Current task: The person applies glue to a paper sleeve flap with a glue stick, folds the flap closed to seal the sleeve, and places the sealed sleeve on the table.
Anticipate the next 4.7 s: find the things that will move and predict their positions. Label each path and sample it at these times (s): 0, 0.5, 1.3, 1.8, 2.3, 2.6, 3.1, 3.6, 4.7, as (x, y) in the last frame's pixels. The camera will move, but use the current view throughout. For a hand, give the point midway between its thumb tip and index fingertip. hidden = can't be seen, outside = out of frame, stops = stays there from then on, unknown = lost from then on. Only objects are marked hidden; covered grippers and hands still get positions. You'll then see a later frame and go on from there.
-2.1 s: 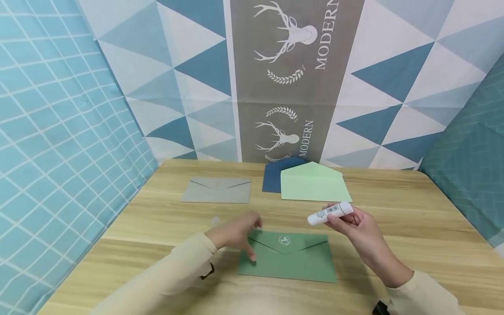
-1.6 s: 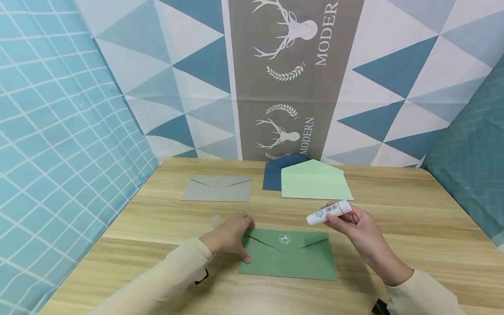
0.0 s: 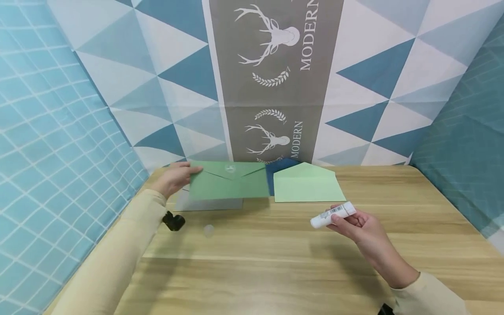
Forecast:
dark green envelope: (229, 180) (202, 191) (197, 193) (189, 199) stops
pale mint green envelope: (308, 186) (308, 186) (308, 186) (308, 186) (308, 186) (308, 186) (306, 186) (308, 189) (299, 233)
left hand: (194, 166) (172, 179) (169, 188) (165, 185) (234, 170) (266, 173) (279, 175) (280, 178) (264, 207)

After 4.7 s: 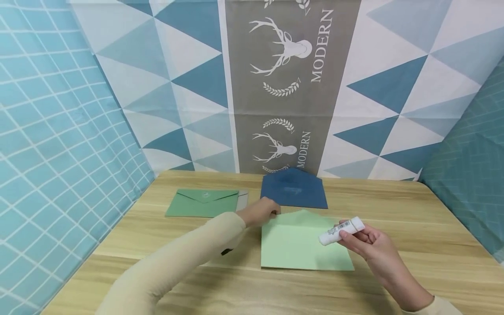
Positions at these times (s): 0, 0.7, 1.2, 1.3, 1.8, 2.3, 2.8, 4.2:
pale mint green envelope: (305, 244) (289, 271) (291, 272) (291, 273) (289, 271) (289, 268) stops
white glue stick: (342, 231) (329, 235) (322, 239) (320, 241) (312, 239) (305, 242) (294, 244) (282, 244)
left hand: (269, 215) (255, 241) (244, 249) (244, 249) (246, 245) stops
right hand: (340, 228) (326, 233) (317, 238) (314, 240) (307, 238) (297, 244) (286, 246) (274, 250)

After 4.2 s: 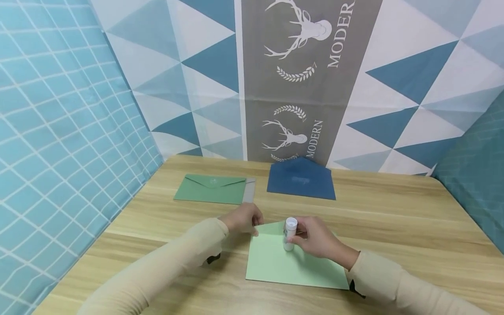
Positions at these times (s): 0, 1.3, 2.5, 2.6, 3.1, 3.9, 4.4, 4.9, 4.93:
white glue stick: (290, 234) (312, 234) (289, 233) (290, 232) (304, 234) (313, 229) (290, 234) (298, 237) (300, 237)
right hand: (282, 239) (305, 235) (281, 238) (283, 238) (297, 239) (305, 231) (283, 239) (292, 241) (293, 241)

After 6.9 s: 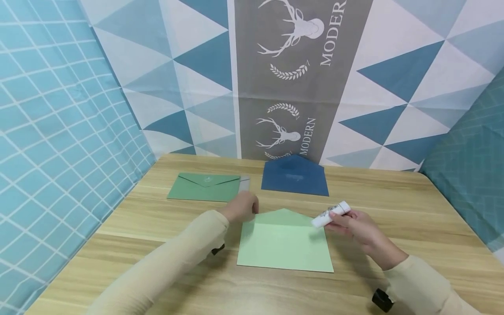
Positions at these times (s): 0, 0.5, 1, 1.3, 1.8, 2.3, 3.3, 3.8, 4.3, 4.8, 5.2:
left hand: (250, 216) (281, 216) (287, 240) (287, 243) (279, 242) (271, 238) (288, 242) (300, 245) (291, 248) (285, 247) (278, 241)

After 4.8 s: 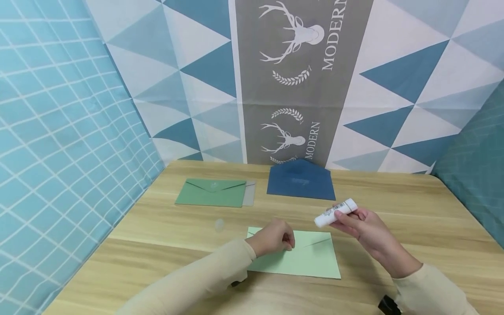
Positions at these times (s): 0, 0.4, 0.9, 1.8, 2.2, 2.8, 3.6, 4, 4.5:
pale mint green envelope: (293, 253) (292, 251) (291, 250) (290, 252) (292, 251) (292, 251) (295, 249) (295, 243) (298, 244)
left hand: (289, 251) (282, 245) (284, 243) (280, 241) (265, 238) (254, 245) (255, 237) (255, 224) (252, 223)

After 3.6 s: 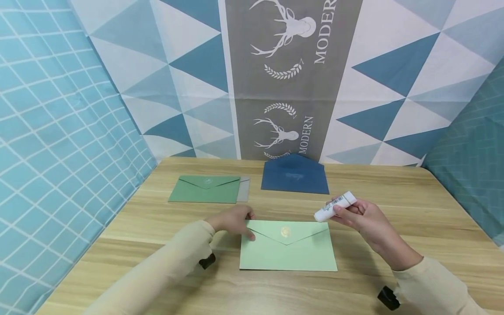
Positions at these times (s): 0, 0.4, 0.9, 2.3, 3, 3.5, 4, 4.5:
pale mint green envelope: (287, 245) (288, 239) (291, 240) (198, 182) (198, 185) (197, 185) (188, 187) (188, 187)
left hand: (250, 233) (249, 221) (245, 219) (158, 171) (165, 173) (163, 175) (165, 175) (238, 161)

